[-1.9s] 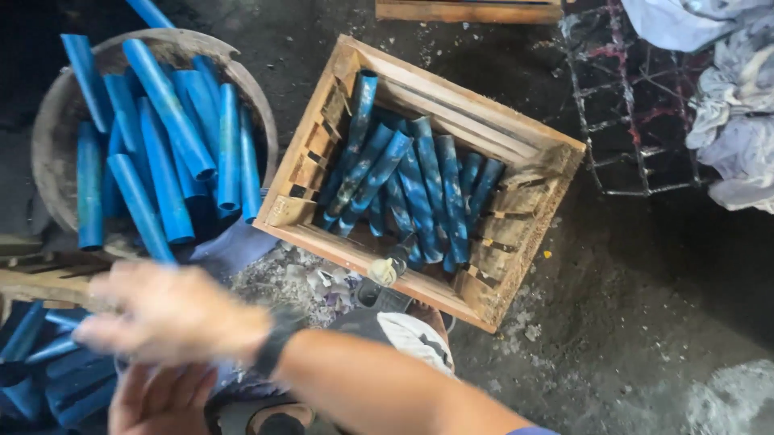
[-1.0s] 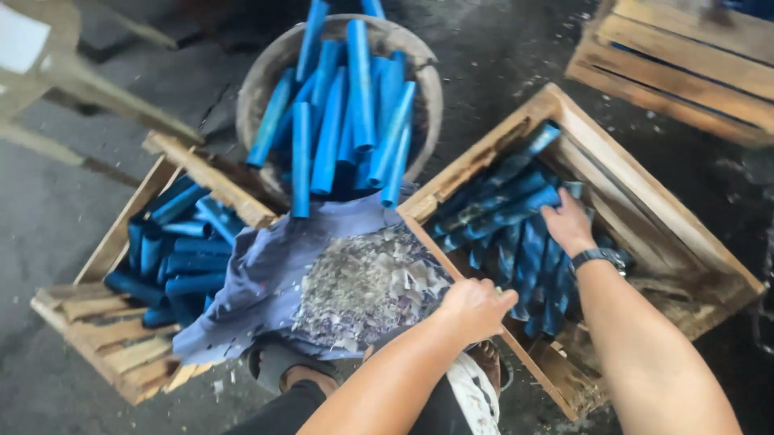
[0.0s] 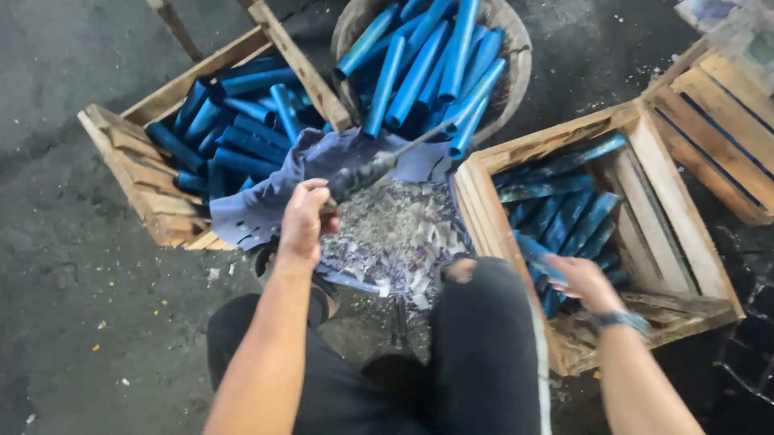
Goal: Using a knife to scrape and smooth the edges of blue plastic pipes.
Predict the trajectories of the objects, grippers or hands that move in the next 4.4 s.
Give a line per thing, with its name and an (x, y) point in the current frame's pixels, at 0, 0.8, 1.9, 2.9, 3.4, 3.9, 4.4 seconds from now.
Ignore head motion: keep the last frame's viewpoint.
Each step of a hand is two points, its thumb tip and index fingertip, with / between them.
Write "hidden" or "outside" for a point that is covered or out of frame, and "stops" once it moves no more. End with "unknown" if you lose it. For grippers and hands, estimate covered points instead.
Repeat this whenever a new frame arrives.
long knife with black handle: (385, 163) (312, 157) (500, 318) (440, 250) (423, 246) (401, 243) (406, 246)
blue plastic pipe: (550, 266) (506, 216) (485, 341) (475, 327) stops
left hand: (326, 192)/(326, 185) (312, 236)/(318, 223) (439, 324)/(436, 295) (411, 284)/(402, 267) (395, 275)/(386, 259) (386, 275)/(378, 262) (379, 273)/(371, 260)
right hand: (547, 256)/(546, 268) (524, 215)/(487, 216) (487, 279)/(470, 303) (469, 273)/(457, 293) (457, 281)/(449, 296) stops

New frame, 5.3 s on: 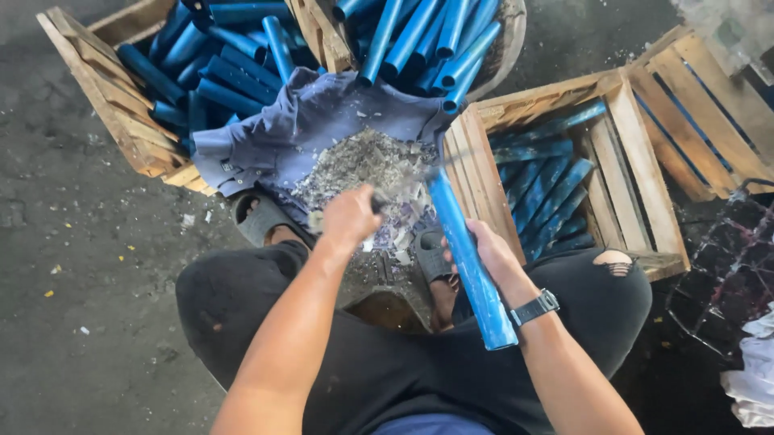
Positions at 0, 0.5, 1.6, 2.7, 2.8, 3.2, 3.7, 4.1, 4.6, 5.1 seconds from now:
long knife with black handle: (408, 185) (422, 195) (424, 192) (431, 198) (421, 189) (423, 186) (434, 198) (438, 205) (458, 228) (465, 239)
blue plastic pipe: (469, 260) (470, 255) (471, 252) (472, 242) stops
left hand: (385, 221)/(374, 208) (393, 231)/(384, 215) (416, 220)/(397, 219) (427, 222)/(397, 218) (409, 213)/(381, 209) (412, 214)/(385, 210) (418, 227)/(392, 213) (419, 231)/(396, 215) (434, 250)/(410, 227) (435, 256)/(411, 232)
right hand: (457, 215)/(445, 228) (467, 218)/(451, 216) (469, 213)/(452, 231) (474, 209)/(456, 220) (472, 209)/(455, 220) (471, 207)/(453, 221) (470, 205)/(453, 220) (473, 205)/(453, 224) (472, 210)/(455, 217) (469, 208)/(453, 217)

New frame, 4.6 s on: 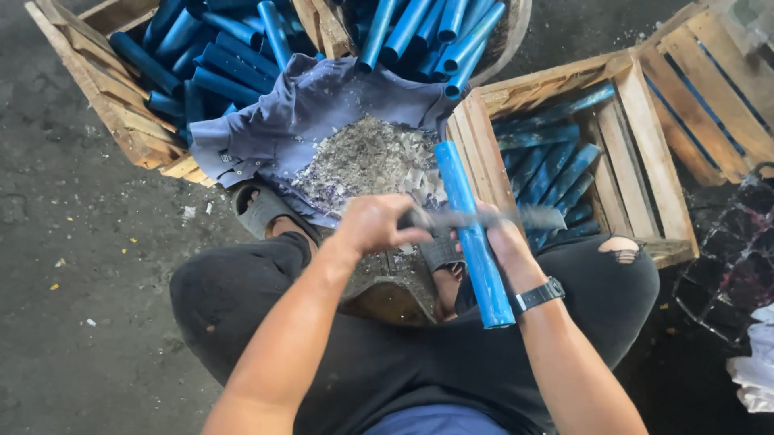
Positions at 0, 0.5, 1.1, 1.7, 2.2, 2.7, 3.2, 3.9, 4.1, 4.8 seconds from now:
long knife with black handle: (460, 219) (467, 231) (407, 165) (452, 206) (471, 224) (472, 233) (475, 234) (406, 167) (460, 214) (440, 186)
left hand: (436, 242)/(410, 218) (437, 248)/(412, 223) (395, 196)/(366, 195) (435, 231)/(406, 214) (442, 243)/(417, 216) (438, 251)/(417, 224) (441, 254)/(418, 224) (398, 195)/(370, 197) (435, 236)/(407, 215) (428, 211)/(407, 210)

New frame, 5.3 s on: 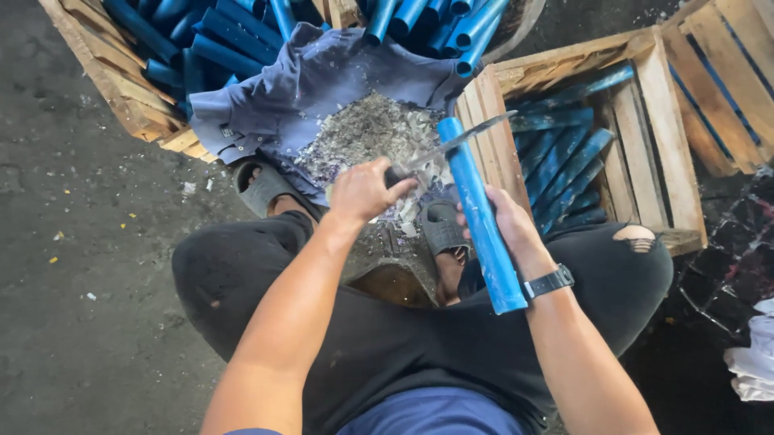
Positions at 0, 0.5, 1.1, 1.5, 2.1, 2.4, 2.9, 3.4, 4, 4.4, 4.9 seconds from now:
long knife with black handle: (433, 153) (432, 152) (461, 190) (424, 146) (465, 189) (408, 140) (422, 145) (411, 139) (431, 149) (428, 150) (402, 142)
left hand: (417, 185)/(389, 180) (418, 185)/(389, 178) (430, 214)/(405, 191) (418, 180)/(388, 178) (441, 213)/(409, 192) (404, 168)/(371, 170) (404, 177)/(374, 173) (407, 176)/(375, 179) (421, 185)/(395, 176) (419, 185)/(395, 183) (400, 172)/(374, 174)

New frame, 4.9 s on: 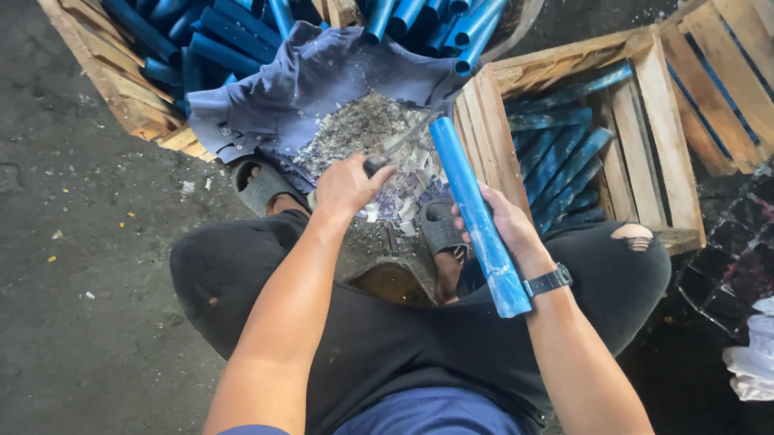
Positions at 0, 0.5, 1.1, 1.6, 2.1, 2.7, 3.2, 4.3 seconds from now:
long knife with black handle: (399, 144) (440, 164) (414, 142) (430, 151) (444, 163) (463, 193) (394, 121) (486, 219)
blue plastic pipe: (478, 216) (477, 214) (478, 212) (474, 210) (476, 207) (474, 208) (521, 158) (495, 262)
left hand: (397, 174)/(371, 176) (430, 193)/(403, 189) (405, 176)/(374, 179) (408, 185)/(381, 174) (424, 197)/(396, 183) (433, 216)/(407, 189) (386, 163)/(356, 173) (443, 240)/(428, 207)
right hand: (478, 187)/(461, 180) (480, 185)/(463, 177) (477, 181)/(458, 193) (478, 181)/(457, 187) (481, 179)/(463, 187) (478, 180)/(457, 194) (536, 144)/(518, 145) (499, 206)/(468, 224)

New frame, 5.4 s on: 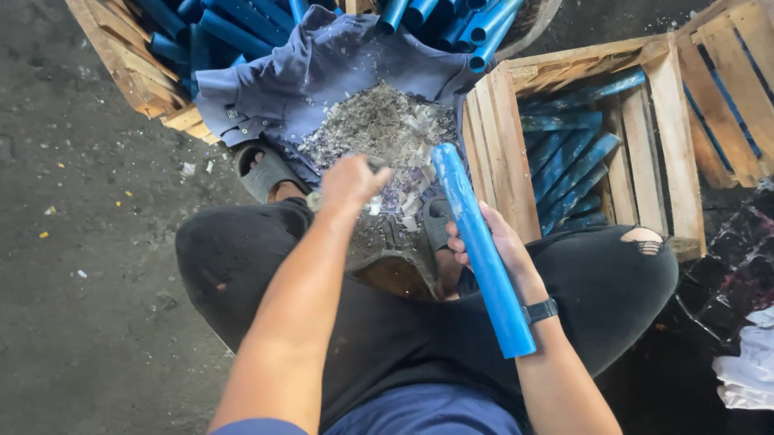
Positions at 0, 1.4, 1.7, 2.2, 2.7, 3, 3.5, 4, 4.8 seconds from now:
long knife with black handle: (399, 152) (482, 214) (429, 149) (454, 182) (489, 226) (438, 154) (446, 164) (426, 152) (420, 166)
left hand: (398, 179)/(375, 182) (440, 228)/(426, 200) (411, 184)/(387, 177) (423, 207)/(408, 190) (448, 243)/(433, 210) (417, 186)/(396, 175) (419, 198)/(398, 181) (406, 184)/(391, 172) (408, 195)/(392, 185)
right hand: (480, 198)/(452, 217) (481, 200)/(456, 215) (483, 201)/(459, 220) (481, 206)/(459, 219) (484, 201)/(464, 215) (483, 198)/(459, 211) (484, 201)/(459, 217) (489, 201)/(467, 208) (487, 207)/(462, 217)

